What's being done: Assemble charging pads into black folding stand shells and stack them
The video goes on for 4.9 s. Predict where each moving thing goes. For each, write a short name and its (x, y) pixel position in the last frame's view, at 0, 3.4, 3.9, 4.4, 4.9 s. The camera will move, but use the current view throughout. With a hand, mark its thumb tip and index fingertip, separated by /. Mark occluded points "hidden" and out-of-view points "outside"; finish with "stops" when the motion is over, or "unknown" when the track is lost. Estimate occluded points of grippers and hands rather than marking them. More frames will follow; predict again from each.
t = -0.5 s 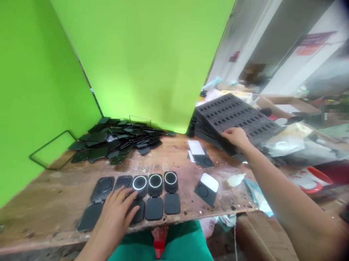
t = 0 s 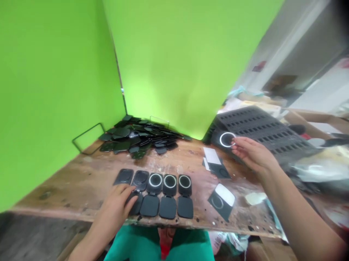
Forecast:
silver magnet ring: (227, 140) hidden hidden hidden (148, 176)

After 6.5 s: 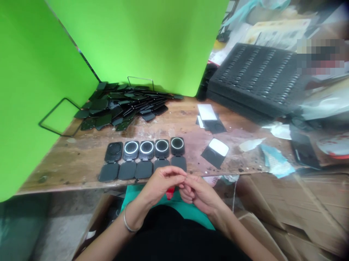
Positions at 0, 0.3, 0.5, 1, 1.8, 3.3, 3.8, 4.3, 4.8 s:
left hand: (185, 177)/(185, 175) (186, 173)/(186, 172) (187, 171)/(187, 173) (184, 168)/(187, 173) (178, 170)/(177, 172) (185, 179)/(180, 183) (189, 186)/(182, 190) (182, 178)/(179, 185) (188, 184)/(183, 187)
right hand: (182, 176)/(187, 191) (185, 173)/(189, 191) (186, 173)/(187, 191) (203, 161)/(208, 183) (194, 180)/(179, 174) (211, 179)/(183, 182) (211, 183)/(182, 185) (210, 184)/(187, 181) (211, 184)/(186, 182)

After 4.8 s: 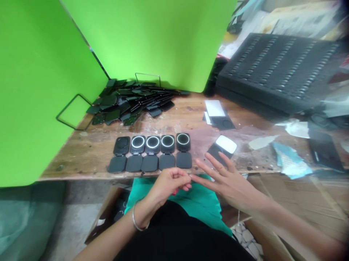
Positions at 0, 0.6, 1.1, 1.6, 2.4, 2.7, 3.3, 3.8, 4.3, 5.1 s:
left hand: (193, 178)/(188, 181) (193, 176)/(187, 184) (194, 176)/(190, 183) (195, 181)/(190, 188) (195, 185)/(185, 188) (190, 172)/(187, 177) (195, 177)/(191, 183) (196, 181)/(191, 186) (195, 175)/(193, 179) (195, 176)/(191, 181)
right hand: (217, 180)/(191, 176) (221, 177)/(193, 175) (220, 179)/(191, 181) (217, 184)/(190, 185) (217, 187)/(192, 187) (217, 187)/(197, 185) (215, 193)/(209, 192) (214, 197)/(204, 193) (215, 193)/(205, 190) (212, 209)/(204, 199)

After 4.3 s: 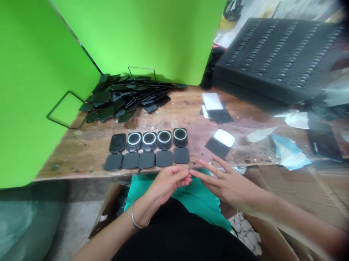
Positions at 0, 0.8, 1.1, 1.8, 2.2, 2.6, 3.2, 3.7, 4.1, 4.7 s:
blue and white wiping cloth: (290, 152) (290, 152) (290, 152) (290, 152) (292, 150) (263, 173) (272, 184) (306, 147) (299, 149) (299, 149)
left hand: (191, 170)/(190, 175) (191, 171)/(187, 176) (192, 170)/(190, 174) (206, 168)/(197, 175) (245, 158)/(239, 163) (287, 171)/(265, 167) (260, 182)/(248, 178) (222, 151)/(220, 159) (208, 146)/(210, 158) (210, 145)/(209, 154)
right hand: (212, 187)/(202, 185) (210, 202)/(201, 194) (209, 203)/(200, 192) (261, 163)/(253, 152) (295, 149)/(289, 149) (271, 168)/(263, 156) (279, 174)/(271, 170) (293, 147)/(314, 133) (228, 174)/(232, 156) (214, 182)/(214, 163)

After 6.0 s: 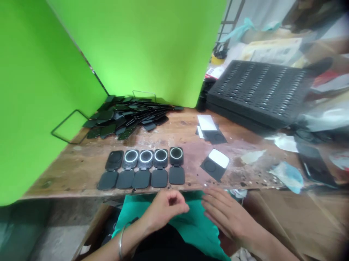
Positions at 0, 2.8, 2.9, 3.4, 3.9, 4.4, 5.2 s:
silver magnet ring: hidden (174, 125) (152, 142) (112, 161) (115, 161) (116, 158) (116, 158)
right hand: (209, 214)/(201, 206) (177, 127)/(183, 129) (154, 140)/(160, 141) (116, 162)/(117, 166) (120, 162)/(121, 166) (127, 160)/(121, 158) (127, 161)/(122, 162)

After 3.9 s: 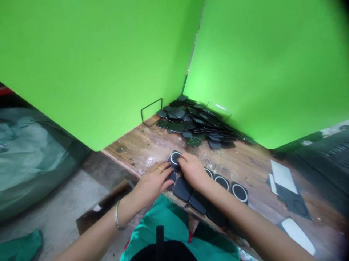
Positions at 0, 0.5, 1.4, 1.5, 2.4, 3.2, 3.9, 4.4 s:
black square pad with embossed circle: (284, 239) (284, 239) (284, 239) (284, 239) (284, 239) (284, 239) (298, 244) (293, 250)
white backing paper: (297, 233) (297, 233) (297, 233) (297, 233) (297, 233) (297, 233) (305, 247) hidden
left hand: (172, 181)/(175, 170) (175, 173)/(174, 160) (174, 176)/(173, 159) (174, 176)/(173, 160) (197, 178)/(191, 180) (242, 224)/(244, 216) (313, 254)/(283, 225) outside/(301, 244)
right hand: (181, 162)/(179, 165) (189, 165)/(182, 158) (189, 165)/(181, 162) (189, 166)/(181, 163) (270, 191)/(263, 192) (290, 211)/(292, 208) outside/(307, 247) outside/(312, 246)

